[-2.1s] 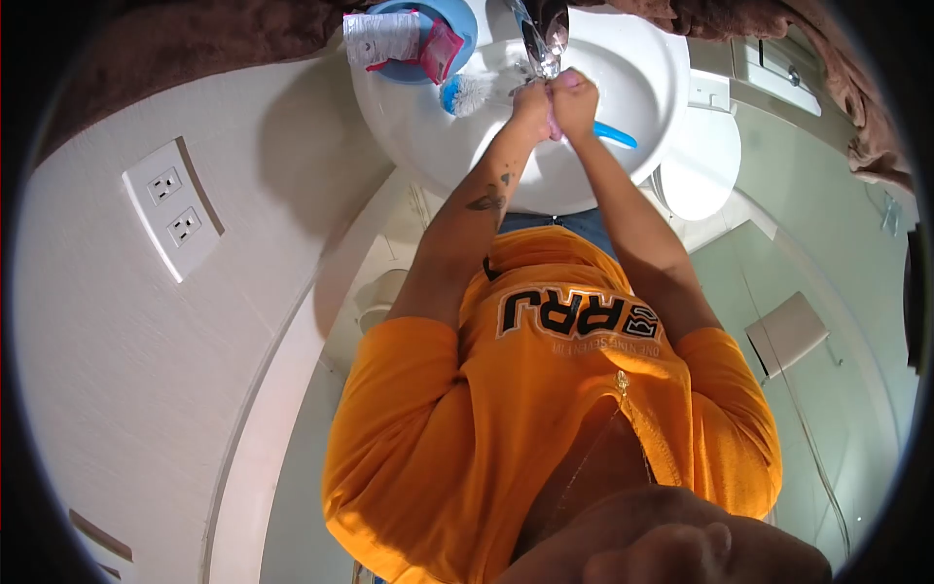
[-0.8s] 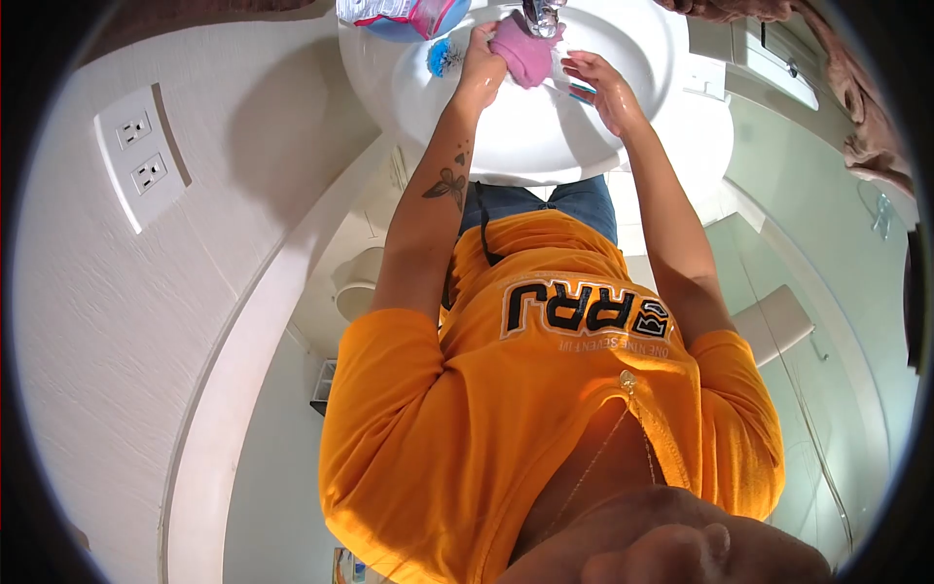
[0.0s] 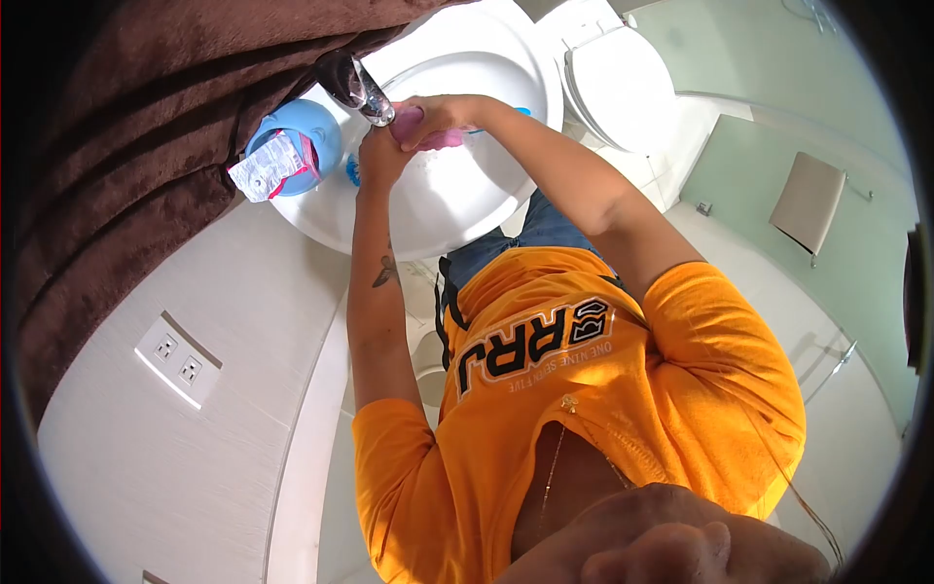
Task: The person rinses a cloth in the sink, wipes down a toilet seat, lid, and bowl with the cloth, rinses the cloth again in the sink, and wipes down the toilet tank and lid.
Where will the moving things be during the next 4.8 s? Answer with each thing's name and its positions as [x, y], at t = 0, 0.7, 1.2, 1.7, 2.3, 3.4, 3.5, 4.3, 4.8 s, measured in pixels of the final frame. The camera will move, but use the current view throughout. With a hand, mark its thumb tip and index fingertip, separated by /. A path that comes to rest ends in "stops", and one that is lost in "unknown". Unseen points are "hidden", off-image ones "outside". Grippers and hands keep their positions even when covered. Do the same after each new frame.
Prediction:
pink cloth: [423, 128] hidden hidden [464, 98] [547, 81] [517, 30] [513, 32] [613, 6] [555, 41]
chrome faucet lever: [343, 79] [343, 79] [343, 79] [343, 79] [365, 73] [431, 43] stops
left hand: [420, 134]/[402, 102] [415, 147]/[404, 119] [425, 137]/[417, 129] [443, 151]/[408, 137] [453, 103]/[396, 72] [511, 0]/[512, 0] [509, 6]/[512, 8] [613, 12]/[622, 8] [549, 48]/[562, 40]
right hand: [406, 145]/[399, 133] [417, 141]/[412, 133] [411, 133]/[415, 127] [479, 99]/[475, 80] [559, 69]/[538, 73] [657, 123]/[652, 120] [649, 126]/[644, 122] [646, 94]/[642, 91] [638, 102]/[634, 98]

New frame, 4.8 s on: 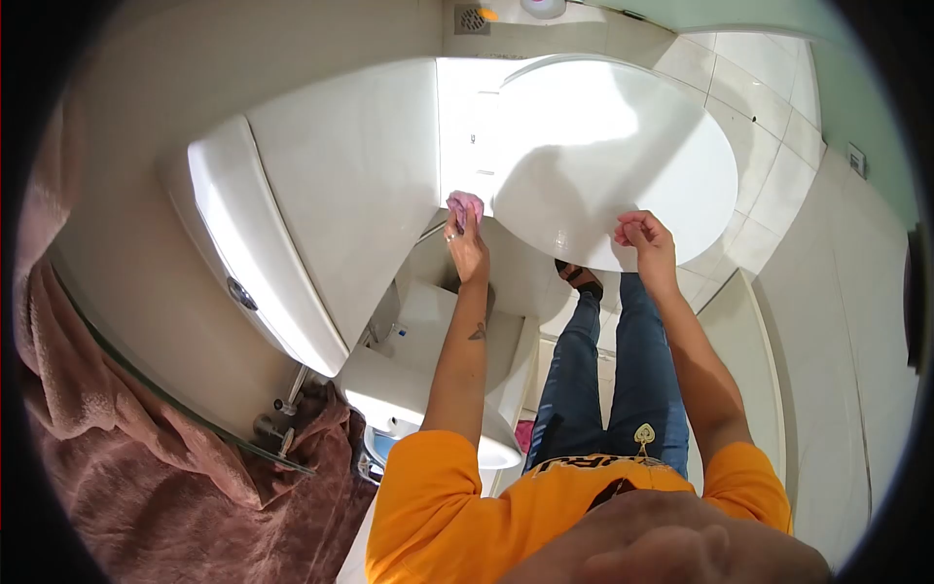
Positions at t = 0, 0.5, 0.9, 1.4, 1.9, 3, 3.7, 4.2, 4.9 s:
pink cloth: [466, 207] [457, 99] [449, 271] [481, 83] [461, 167] [466, 221] [455, 118] [455, 119] [434, 170]
left hand: [471, 223]/[470, 198] [464, 119]/[465, 91] [472, 257]/[466, 248] [487, 93]/[500, 81] [472, 178]/[472, 154] [479, 238]/[478, 224] [469, 133]/[472, 117] [465, 133]/[466, 119] [451, 190]/[449, 177]
right hand: [628, 220]/[619, 215] [636, 226]/[628, 220] [627, 244]/[618, 240] [633, 234]/[624, 229] [636, 230]/[627, 225] [617, 249]/[608, 245] [612, 248]/[604, 243] [597, 249]/[589, 246] [621, 263]/[612, 258]

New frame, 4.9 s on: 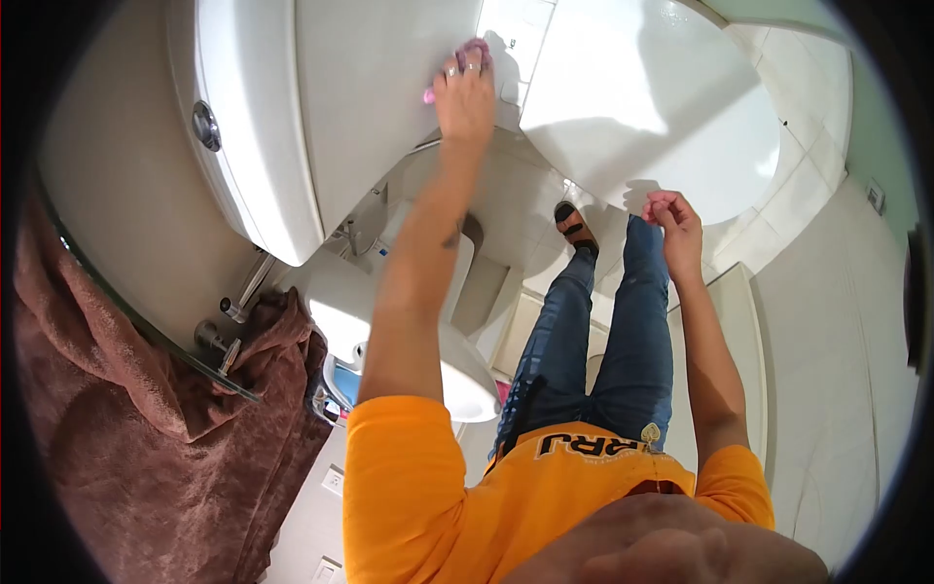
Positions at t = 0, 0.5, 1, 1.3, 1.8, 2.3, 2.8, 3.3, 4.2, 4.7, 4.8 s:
pink cloth: [467, 61] [482, 127] [508, 124] [583, 227] [530, 78] [590, 133] [720, 189] [725, 33] [574, 24] [574, 196] [580, 221]
left hand: [481, 86]/[481, 73] [486, 130]/[476, 119] [520, 133]/[510, 110] [576, 214]/[577, 191] [537, 78]/[519, 63] [609, 141]/[614, 120] [714, 194]/[733, 190] [746, 53]/[750, 42] [587, 39]/[575, 3] [569, 180]/[540, 166] [578, 207]/[556, 187]
right hand: [657, 200]/[648, 193] [649, 209]/[641, 203] [649, 214]/[644, 207] [749, 223]/[766, 215] [724, 199]/[761, 191] [724, 204]/[762, 191] [751, 214]/[766, 195] [749, 218]/[762, 197] [747, 220]/[756, 195] [750, 203]/[752, 193] [762, 216]/[761, 211]

